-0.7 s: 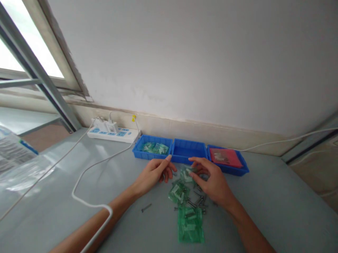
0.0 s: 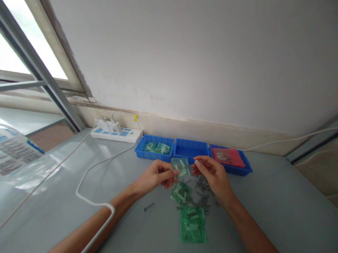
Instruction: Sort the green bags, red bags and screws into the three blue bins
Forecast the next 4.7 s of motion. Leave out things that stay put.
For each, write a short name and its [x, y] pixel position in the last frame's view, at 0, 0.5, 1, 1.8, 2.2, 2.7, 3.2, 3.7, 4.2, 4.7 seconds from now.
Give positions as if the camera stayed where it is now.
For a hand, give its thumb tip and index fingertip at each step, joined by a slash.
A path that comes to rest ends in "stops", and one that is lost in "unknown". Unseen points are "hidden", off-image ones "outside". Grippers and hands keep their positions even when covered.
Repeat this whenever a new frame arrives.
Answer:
small green bag: [181, 167] [160, 148] hidden hidden hidden hidden hidden hidden hidden hidden
small green bag: [182, 193] [180, 193] [184, 185] [160, 146] hidden hidden hidden hidden hidden hidden
larger green bag: [193, 224] [193, 224] [193, 224] [192, 224] [189, 184] [185, 170] [161, 147] stops
pile of screws: [201, 192] [201, 192] [201, 192] [201, 192] [201, 192] [201, 192] [201, 192] [194, 184] [188, 182] [190, 180]
metal screw: [149, 207] [149, 207] [149, 207] [149, 207] [149, 207] [149, 207] [149, 207] [165, 204] [186, 209] [199, 196]
left hand: [182, 172]/[174, 183] [172, 152]/[175, 171] [181, 167]/[176, 179] [173, 153]/[175, 174] [178, 162]/[176, 179] [184, 172]/[176, 186] [178, 169]/[165, 181] [165, 194]/[166, 188] [178, 219]/[189, 178] [190, 211]/[192, 179]
right hand: [195, 163]/[193, 162] [181, 200]/[186, 183] [182, 189]/[189, 181] [191, 230]/[196, 205] [186, 193]/[193, 183] [195, 166]/[189, 162] [203, 177]/[205, 172] [203, 190]/[199, 177] [204, 217]/[200, 209] [203, 201]/[208, 197]

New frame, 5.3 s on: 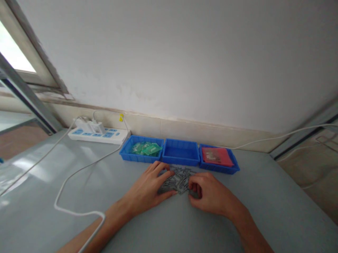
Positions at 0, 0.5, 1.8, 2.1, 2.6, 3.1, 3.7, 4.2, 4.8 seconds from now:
metal screw: hidden [189, 178] [192, 153] stops
metal screw: hidden hidden hidden hidden [189, 178] [186, 156] [190, 156] hidden hidden
left hand: [174, 190]/[175, 176] [175, 187]/[177, 173] [162, 167]/[163, 154] [171, 182]/[176, 177] [175, 192]/[179, 192] [175, 189]/[175, 191] [171, 180]/[171, 182] [161, 192]/[161, 194] [161, 191]/[160, 193]
right hand: [195, 197]/[192, 195] [190, 181]/[189, 185] [195, 183]/[193, 184] [200, 193]/[196, 193] [188, 179]/[191, 178] [197, 159]/[197, 153] [186, 179]/[181, 179] [192, 196]/[185, 196] [190, 194]/[184, 191]

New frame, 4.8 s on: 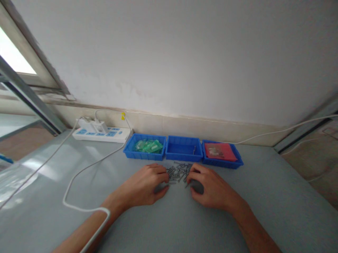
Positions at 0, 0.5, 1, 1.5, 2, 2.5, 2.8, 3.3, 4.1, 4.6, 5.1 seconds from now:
metal screw: [187, 185] [188, 189] [198, 201] [197, 223] [186, 148] [183, 145] hidden hidden hidden hidden hidden
metal screw: hidden hidden hidden hidden hidden [175, 172] [184, 147] [187, 146] hidden hidden hidden
metal screw: hidden hidden hidden hidden hidden hidden hidden [183, 167] [187, 145] hidden hidden
metal screw: hidden hidden hidden hidden hidden hidden hidden hidden hidden [175, 172] [185, 148]
left hand: [165, 187]/[165, 189] [167, 185]/[167, 186] [170, 184]/[168, 189] [171, 181]/[171, 186] [167, 170]/[167, 174] [172, 176]/[174, 177] [161, 170]/[163, 170] [166, 169]/[166, 172] [159, 179]/[159, 182] [171, 176]/[172, 178] [161, 168]/[162, 168]
right hand: [194, 189]/[188, 186] [190, 184]/[186, 187] [202, 197]/[198, 196] [203, 233]/[202, 225] [188, 150]/[189, 152] [178, 174]/[177, 173] [190, 162]/[190, 149] [182, 170]/[180, 166] [190, 165]/[189, 153] [179, 174]/[175, 171] [191, 163]/[190, 150]

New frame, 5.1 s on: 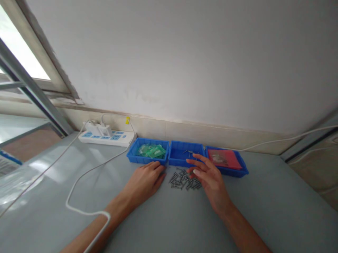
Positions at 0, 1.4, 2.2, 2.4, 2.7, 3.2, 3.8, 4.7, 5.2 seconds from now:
metal screw: hidden hidden [187, 174] [180, 180] [186, 174] [187, 152] hidden hidden hidden
left hand: [164, 173]/[165, 173] [169, 183]/[169, 183] [174, 181]/[177, 184] [175, 183]/[178, 185] [172, 179]/[174, 178] [164, 177]/[165, 180] [175, 179]/[175, 182] [165, 173]/[168, 177] [175, 183]/[178, 181]
right hand: [194, 170]/[194, 156] [199, 166]/[199, 153] [186, 175]/[184, 171] [182, 179]/[180, 178] [188, 173]/[186, 175] [198, 166]/[195, 162] [182, 180]/[179, 176] [188, 174]/[185, 173] [186, 174]/[184, 176]

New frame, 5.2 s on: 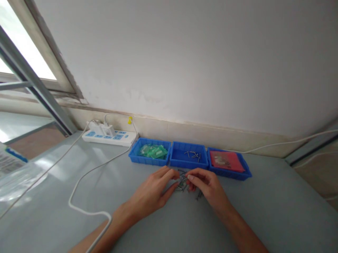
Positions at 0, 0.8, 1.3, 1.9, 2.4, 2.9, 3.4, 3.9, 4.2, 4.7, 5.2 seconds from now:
metal screw: hidden [183, 179] [184, 186] [184, 185] hidden hidden hidden hidden hidden hidden hidden
metal screw: hidden hidden hidden hidden hidden [182, 180] [188, 176] hidden hidden hidden hidden
metal screw: hidden hidden hidden hidden hidden hidden hidden [178, 188] [181, 180] [192, 163] hidden
left hand: [176, 184]/[179, 182] [176, 185]/[178, 189] [175, 184]/[178, 187] [175, 187]/[177, 189] [173, 183]/[175, 186] [176, 181]/[176, 185] [173, 194]/[174, 192] [174, 188]/[174, 193] [174, 181]/[175, 184] [176, 182]/[177, 183] [175, 182]/[175, 187]
right hand: [188, 176]/[185, 178] [186, 181]/[182, 176] [184, 185]/[186, 186] [186, 189]/[187, 189] [196, 168]/[195, 161] [186, 180]/[183, 180] [191, 172]/[190, 177] [198, 168]/[196, 165] [189, 178]/[188, 173] [196, 168]/[194, 165] [192, 172]/[190, 172]

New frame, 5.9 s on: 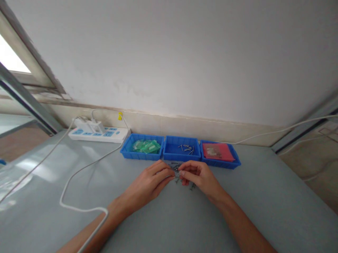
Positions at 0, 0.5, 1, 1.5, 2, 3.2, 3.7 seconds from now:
metal screw: [177, 174] [183, 148] hidden hidden hidden hidden hidden
metal screw: hidden hidden [178, 169] [183, 150] hidden hidden hidden
metal screw: hidden hidden hidden hidden hidden [176, 167] [183, 146]
left hand: [173, 177]/[175, 178] [172, 177]/[172, 180] [172, 175]/[176, 176] [172, 174]/[178, 169] [170, 174]/[174, 175] [170, 172]/[171, 173] [167, 171]/[167, 173]
right hand: [179, 173]/[179, 171] [187, 164]/[186, 151] [180, 169]/[178, 168] [187, 163]/[187, 149] [187, 162]/[186, 155] [180, 168]/[177, 168] [189, 160]/[189, 151]

